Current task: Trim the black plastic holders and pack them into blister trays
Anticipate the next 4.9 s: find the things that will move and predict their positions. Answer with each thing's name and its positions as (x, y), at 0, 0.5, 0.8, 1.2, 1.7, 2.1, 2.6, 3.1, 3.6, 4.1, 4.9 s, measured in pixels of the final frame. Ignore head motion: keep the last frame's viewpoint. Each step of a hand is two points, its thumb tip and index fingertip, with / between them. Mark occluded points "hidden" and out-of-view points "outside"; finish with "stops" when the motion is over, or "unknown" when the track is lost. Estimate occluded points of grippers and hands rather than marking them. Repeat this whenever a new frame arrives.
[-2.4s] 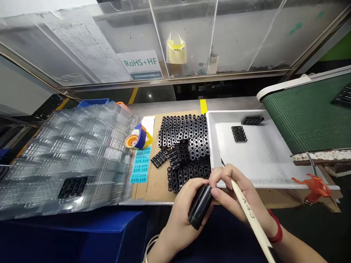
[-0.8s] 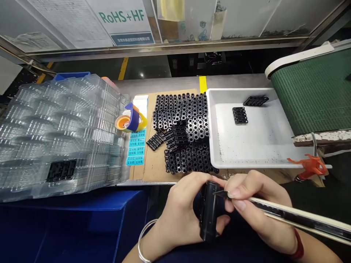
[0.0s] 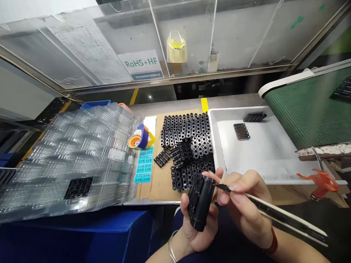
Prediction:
cream-handled utility knife: (274, 213) (277, 220) (277, 220) (270, 212) (287, 215) (281, 218) (287, 212) (241, 188) (236, 190) (237, 190) (236, 240)
black plastic holder: (201, 202) (202, 202) (202, 203) (203, 206) (187, 208) (209, 201) (175, 192) (190, 195) (195, 200) (195, 202) (171, 199)
left hand: (182, 192)/(215, 190) (185, 194)/(216, 192) (186, 193)/(218, 189) (184, 196)/(209, 179) (217, 236)/(201, 179) (213, 218)/(188, 171) (158, 182)/(183, 171) (175, 180)/(215, 181) (185, 180)/(225, 203) (186, 180)/(223, 208) (163, 198)/(195, 181)
right hand: (232, 192)/(236, 194) (228, 191)/(231, 199) (230, 197)/(232, 202) (233, 206)/(233, 210) (255, 185)/(240, 185) (224, 183)/(242, 189) (256, 181)/(239, 181) (218, 185)/(222, 197) (212, 188)/(221, 203) (212, 190)/(224, 206) (212, 222)/(205, 222)

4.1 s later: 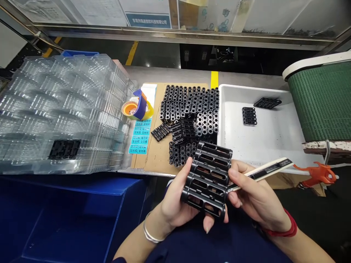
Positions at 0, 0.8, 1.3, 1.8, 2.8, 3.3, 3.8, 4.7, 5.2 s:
cream-handled utility knife: (261, 173) (255, 227) (268, 217) (265, 223) (297, 178) (260, 128) (264, 124) (284, 219) (319, 228)
black plastic holder: (207, 180) (186, 170) (188, 171) (187, 172) (169, 156) (165, 152) (168, 153) stops
black plastic holder: (250, 115) (250, 115) (250, 115) (250, 115) (250, 115) (250, 115) (241, 109) (209, 196) (186, 184)
left hand: (192, 155)/(235, 190) (167, 171)/(203, 157) (168, 177)/(214, 186) (168, 178)/(213, 190) unknown
right hand: (228, 169)/(235, 188) (220, 202)/(217, 203) (217, 192)/(218, 197) (218, 193)/(216, 196) (254, 148)/(254, 148) (263, 115)/(259, 121) (256, 114)/(261, 117) (224, 183)/(252, 184) (257, 179)/(261, 181)

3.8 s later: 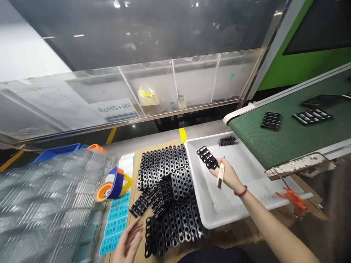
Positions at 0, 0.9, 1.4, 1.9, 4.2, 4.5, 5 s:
cream-handled utility knife: (220, 175) outside outside outside outside outside outside
black plastic holder: (207, 158) outside outside outside hidden hidden outside
left hand: (139, 229)/(140, 220) outside outside outside/(165, 262) unknown
right hand: (211, 169)/(217, 168) outside outside outside outside outside outside

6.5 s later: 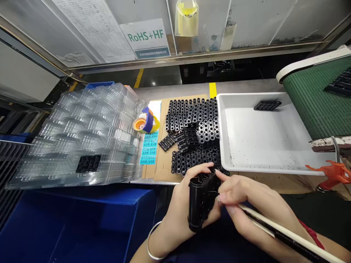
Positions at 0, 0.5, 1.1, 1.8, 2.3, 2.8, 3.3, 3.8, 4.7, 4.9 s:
cream-handled utility knife: (277, 230) (265, 187) (247, 227) (318, 180) (330, 90) (272, 136) outside (315, 212) (309, 212) (304, 204)
black plastic holder: (202, 199) (195, 186) (190, 187) (167, 162) stops
black plastic holder: (341, 83) (341, 83) (341, 83) (341, 83) outside (253, 99) (217, 184) (224, 205) (224, 207) (220, 202)
left hand: (221, 203)/(211, 173) (214, 190)/(194, 173) (201, 190)/(184, 172) (176, 151)/(176, 155) unknown
right hand: (229, 202)/(228, 213) (225, 181)/(222, 190) (216, 211)/(205, 215) (290, 142)/(276, 137) (346, 69)/(345, 71) (250, 125)/(264, 117) (336, 174)/(267, 170) (252, 187)/(251, 191) (252, 192)/(252, 199) (252, 188)/(251, 192)

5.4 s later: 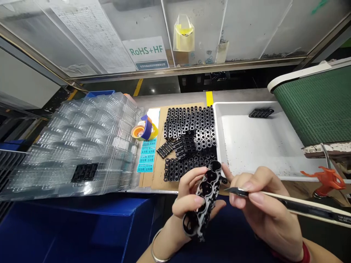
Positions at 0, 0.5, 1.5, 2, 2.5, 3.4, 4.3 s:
cream-handled utility knife: (293, 205) (299, 203) (282, 209) (280, 199) (262, 178) (267, 179) (289, 203)
black plastic holder: (204, 201) (207, 202) (210, 208) (205, 202) (205, 192) hidden (194, 195)
left hand: (222, 204)/(202, 195) (220, 209)/(202, 178) (201, 193)/(219, 195) (201, 187)/(214, 220) (223, 213)/(208, 169) unknown
right hand: (250, 190)/(252, 195) (260, 189)/(261, 193) (242, 201)/(240, 205) (246, 207)/(243, 211) (233, 179)/(234, 184) (248, 180)/(247, 186) (251, 191)/(250, 194)

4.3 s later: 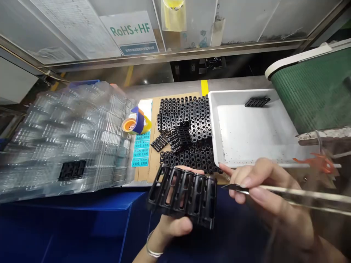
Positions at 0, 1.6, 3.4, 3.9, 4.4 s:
cream-handled utility knife: (291, 196) (244, 172) (253, 224) (248, 220) (276, 199)
black plastic holder: (183, 195) (199, 190) hidden (184, 183) (195, 187)
left hand: (184, 218)/(191, 170) (182, 167)/(228, 193) unknown
right hand: (249, 184)/(248, 187) (215, 174)/(222, 193) (218, 202)/(221, 214) (215, 201)/(214, 208) (236, 185)/(240, 187)

